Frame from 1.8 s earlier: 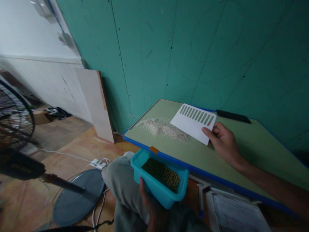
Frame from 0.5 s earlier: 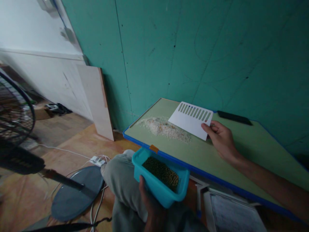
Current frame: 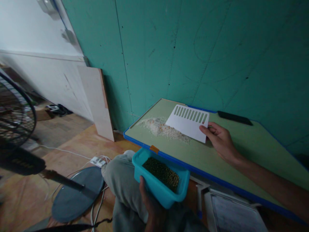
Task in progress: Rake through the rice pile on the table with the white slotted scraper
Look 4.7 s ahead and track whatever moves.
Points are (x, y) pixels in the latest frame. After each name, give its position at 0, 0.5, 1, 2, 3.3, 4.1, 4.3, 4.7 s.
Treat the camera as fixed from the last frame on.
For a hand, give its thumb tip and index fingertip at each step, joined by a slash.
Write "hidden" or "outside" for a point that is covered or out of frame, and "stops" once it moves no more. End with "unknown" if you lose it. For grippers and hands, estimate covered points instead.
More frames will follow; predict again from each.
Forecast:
white slotted scraper: (188, 122) (187, 123) (184, 126) (181, 127) (179, 131) (179, 138) (179, 139) (178, 141)
right hand: (200, 126)/(199, 125) (200, 127)/(201, 127) (198, 130)/(198, 129) (195, 133)/(195, 131) (194, 137)/(194, 135) (192, 145)/(192, 143) (192, 147)/(191, 145) (192, 148)/(191, 145)

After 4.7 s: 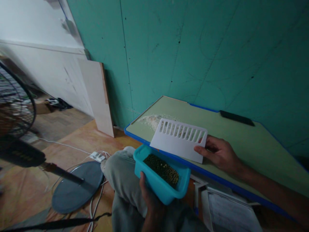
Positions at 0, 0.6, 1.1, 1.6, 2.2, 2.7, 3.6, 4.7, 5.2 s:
white slotted scraper: (180, 139) (184, 133) (186, 127) (198, 120) (196, 122) (193, 124) (192, 123) (190, 125) (190, 126)
right hand: (194, 147)/(192, 144) (197, 142)/(198, 143) (197, 135)/(199, 137) (206, 128)/(207, 128) (203, 127)/(205, 125) (200, 131)/(201, 126) (201, 130)/(202, 128) stops

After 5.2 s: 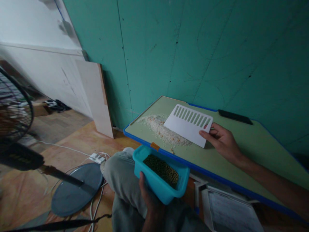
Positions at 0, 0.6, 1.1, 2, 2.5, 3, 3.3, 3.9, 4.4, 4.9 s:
white slotted scraper: (189, 125) (188, 125) (186, 127) (185, 127) (182, 131) (180, 132) (182, 130) (180, 133) (179, 135) (179, 136)
right hand: (199, 131)/(200, 129) (198, 131)/(200, 129) (198, 135)/(199, 131) (195, 138)/(197, 136) (193, 140)/(195, 139) (192, 142)/(194, 140) (193, 140)/(195, 139) (193, 141)/(193, 139) (193, 143)/(193, 142) (193, 145)/(192, 143)

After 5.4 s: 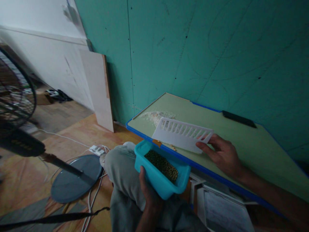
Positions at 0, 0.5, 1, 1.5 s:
white slotted scraper: (182, 135) (182, 137) (181, 135) (185, 127)
right hand: (196, 143)/(195, 142) (197, 147)/(195, 144) (195, 145)/(194, 142) (197, 136)/(198, 135)

